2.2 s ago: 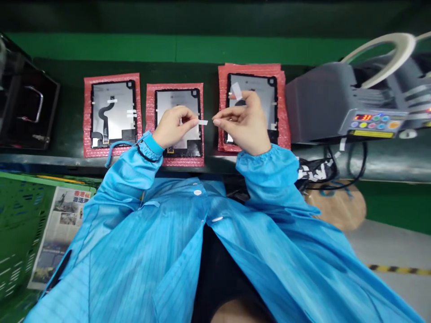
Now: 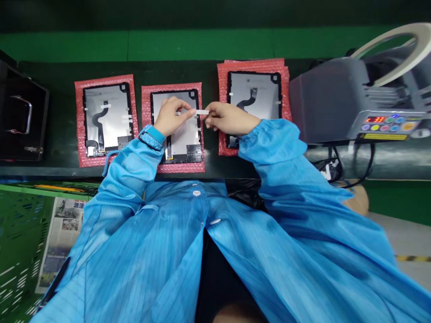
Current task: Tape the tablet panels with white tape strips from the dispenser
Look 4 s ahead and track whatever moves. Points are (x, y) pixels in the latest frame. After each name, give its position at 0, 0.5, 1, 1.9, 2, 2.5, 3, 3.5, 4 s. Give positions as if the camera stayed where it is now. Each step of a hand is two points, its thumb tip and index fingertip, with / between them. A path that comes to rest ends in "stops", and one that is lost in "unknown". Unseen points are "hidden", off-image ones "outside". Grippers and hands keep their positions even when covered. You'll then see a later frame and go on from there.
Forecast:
tablet panel on pink bubble wrap: (176, 127) (176, 127) (176, 127) (176, 127) (176, 127) (176, 127) (173, 129) (173, 127) (156, 123)
white tape strip: (201, 112) (199, 118) (198, 122) (197, 123) (197, 123) (196, 124) (194, 124) (194, 121) (182, 115)
white tape strip: (198, 129) (198, 129) (198, 129) (198, 129) (198, 129) (198, 129) (198, 129) (195, 124) (184, 121)
left hand: (189, 112)/(188, 114) (190, 117)/(189, 121) (192, 120)/(189, 125) (190, 124)/(189, 127) (190, 124)/(188, 125) (188, 122)/(186, 122) (142, 136)/(142, 133) (144, 136)/(144, 134) (124, 132)/(125, 130)
right hand: (200, 124)/(200, 121) (199, 116)/(203, 119) (201, 121)/(201, 124) (200, 123)/(200, 126) (202, 122)/(202, 125) (204, 135)/(198, 125) (200, 126)/(196, 127) (192, 122)/(194, 120) (173, 113)/(171, 109)

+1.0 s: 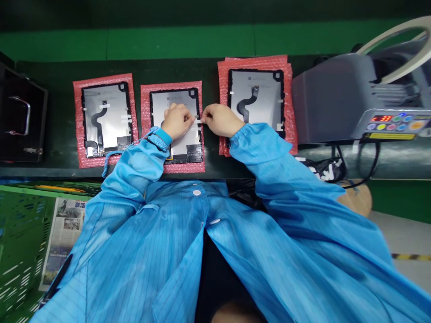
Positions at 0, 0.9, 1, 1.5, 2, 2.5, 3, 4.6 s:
tablet panel on pink bubble wrap: (176, 126) (176, 126) (176, 126) (176, 126) (172, 130) (172, 127) (154, 124) (104, 120)
white tape strip: (198, 121) (197, 123) (197, 122) (196, 123) (194, 123) (194, 120) (182, 115) (124, 115)
white tape strip: (198, 128) (198, 128) (198, 128) (198, 128) (198, 128) (195, 123) (184, 120) (124, 120)
left hand: (192, 119)/(189, 124) (190, 124)/(189, 127) (190, 123)/(188, 124) (188, 121)/(186, 121) (141, 136)/(141, 133) (143, 135)/(144, 133) (123, 132)/(124, 130) unknown
right hand: (201, 120)/(201, 124) (200, 123)/(200, 125) (202, 121)/(202, 124) (205, 135)/(198, 124) (200, 125)/(196, 127) (192, 121)/(194, 120) (173, 113)/(170, 109) (287, 144)/(284, 138)

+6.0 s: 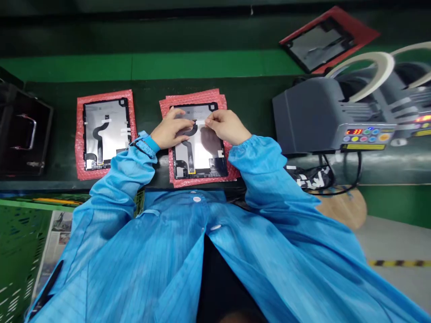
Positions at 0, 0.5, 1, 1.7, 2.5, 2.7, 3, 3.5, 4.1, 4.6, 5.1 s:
white tape strip: hidden hidden hidden (355, 153) (411, 158) (324, 125) (274, 115) (247, 117) (238, 121) (235, 130) (223, 134)
white tape strip: hidden hidden hidden hidden (343, 156) (279, 149) (236, 137) (224, 138) (221, 141) stops
left hand: (189, 139)/(192, 129) (190, 140)/(195, 125) (192, 139)/(193, 132) (217, 141)/(221, 130) (246, 142)/(240, 135) (272, 146)/(253, 142) (233, 133)/(222, 139) (217, 135)/(213, 140) (215, 139)/(210, 143) (215, 127)/(212, 128) (213, 130)/(212, 134)
right hand: (204, 123)/(205, 127) (200, 124)/(198, 130) (197, 121)/(208, 118) (361, 150)/(344, 160) (345, 151)/(370, 154) (282, 148)/(316, 136) (243, 135)/(267, 123) (223, 136)/(240, 123) (216, 138)/(230, 122) (234, 130)/(234, 134) (224, 131)/(229, 136)

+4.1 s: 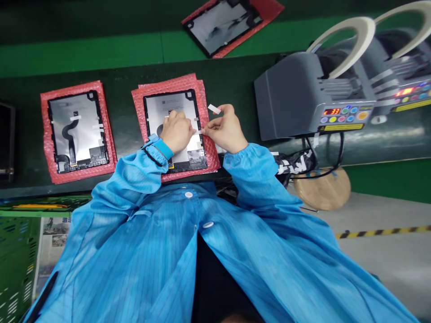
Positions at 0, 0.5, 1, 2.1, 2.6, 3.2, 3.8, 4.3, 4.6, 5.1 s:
tablet panel on pink bubble wrap: (175, 131) (175, 131) (175, 131) (175, 131) (173, 134) (107, 127) (88, 135) (73, 132) stops
tablet panel on pink bubble wrap: (222, 24) (222, 24) (222, 24) (222, 24) (222, 24) (222, 24) (135, 30) (121, 22) (135, 65) (173, 119)
white tape strip: hidden hidden hidden hidden (169, 118) (96, 109) (71, 117) stops
white tape strip: (214, 109) (210, 119) (199, 124) (195, 126) (195, 128) (129, 118) (93, 128) stops
white tape strip: (199, 132) (196, 133) (196, 133) (196, 133) (196, 133) (130, 125) (93, 133) stops
left hand: (193, 130)/(189, 134) (191, 118)/(188, 119) (189, 120)/(189, 125) (194, 126)/(188, 121) (141, 134)/(142, 139) (68, 129)/(71, 127) (50, 135)/(46, 134) (110, 109)/(107, 105) (124, 72)/(130, 82) (141, 101)/(139, 106)
right hand: (194, 128)/(207, 111) (208, 119)/(211, 123) (198, 121)/(206, 126) (191, 129)/(206, 121) (201, 124)/(207, 126) (121, 114)/(129, 112) (148, 56)/(149, 50) (129, 16)/(137, 15) (136, 72)/(138, 77) (220, 97)/(203, 125)

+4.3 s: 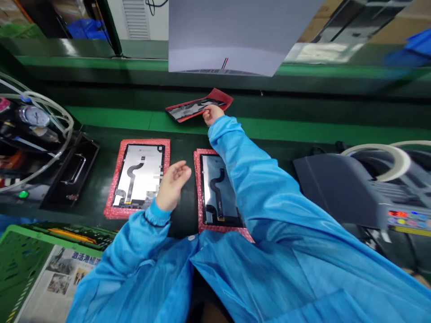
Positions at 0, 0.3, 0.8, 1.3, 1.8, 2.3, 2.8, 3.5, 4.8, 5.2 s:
tablet panel on pink bubble wrap: (195, 109) (217, 144) (244, 189) (233, 192) stops
white tape strip: hidden hidden (404, 249) (404, 249) (404, 249) (413, 250) (319, 217) (230, 176) (242, 181) (242, 181)
white tape strip: hidden hidden hidden hidden hidden hidden hidden hidden (399, 237) outside
left hand: (190, 169)/(185, 164) (198, 141)/(203, 149) (211, 166)/(208, 169) (211, 181)/(207, 158) (226, 192)/(226, 186) (226, 192)/(228, 186) (229, 195)/(227, 184) (223, 191)/(227, 181) (250, 193)/(250, 180) (259, 193)/(255, 188)
right hand: (200, 106)/(207, 107) (210, 144)/(214, 150) (295, 185)/(267, 198) (251, 208)/(254, 197) (342, 239)/(342, 238) (388, 242)/(391, 249) (306, 213)/(312, 220) (231, 173)/(230, 175) (409, 237)/(389, 242) (422, 236)/(403, 234)

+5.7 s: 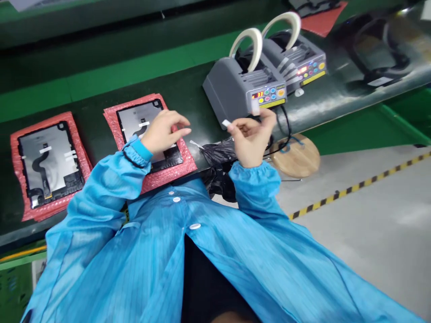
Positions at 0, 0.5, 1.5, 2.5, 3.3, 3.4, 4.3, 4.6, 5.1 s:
tablet panel on pink bubble wrap: (148, 138) (148, 138) (148, 138) (148, 138) (148, 138) (148, 138) (148, 140) (135, 136) (52, 161)
white tape strip: (143, 125) (143, 125) (143, 125) (143, 125) (143, 125) (143, 125) (143, 125) (130, 121) (51, 146)
white tape strip: (255, 107) (189, 105) (180, 113) (169, 124) (169, 130) (169, 130) (167, 132) (154, 121) (74, 150)
white tape strip: (227, 124) (174, 128) (172, 134) (170, 135) (170, 135) (170, 135) (170, 135) (156, 125) (75, 155)
left hand: (191, 131)/(187, 129) (170, 125)/(166, 131) (166, 134)/(164, 139) (163, 123)/(162, 128) (164, 127)/(163, 132) (164, 129)/(163, 132) (123, 148)/(125, 154) (105, 147)/(109, 149) (35, 179)/(28, 173)
right hand: (228, 122)/(248, 111) (174, 124)/(189, 111) (169, 134)/(177, 118) (169, 125)/(175, 125) (171, 130)/(174, 131) (171, 131)/(174, 131) (170, 129)/(173, 119) (148, 119)/(162, 106) (80, 153)/(76, 143)

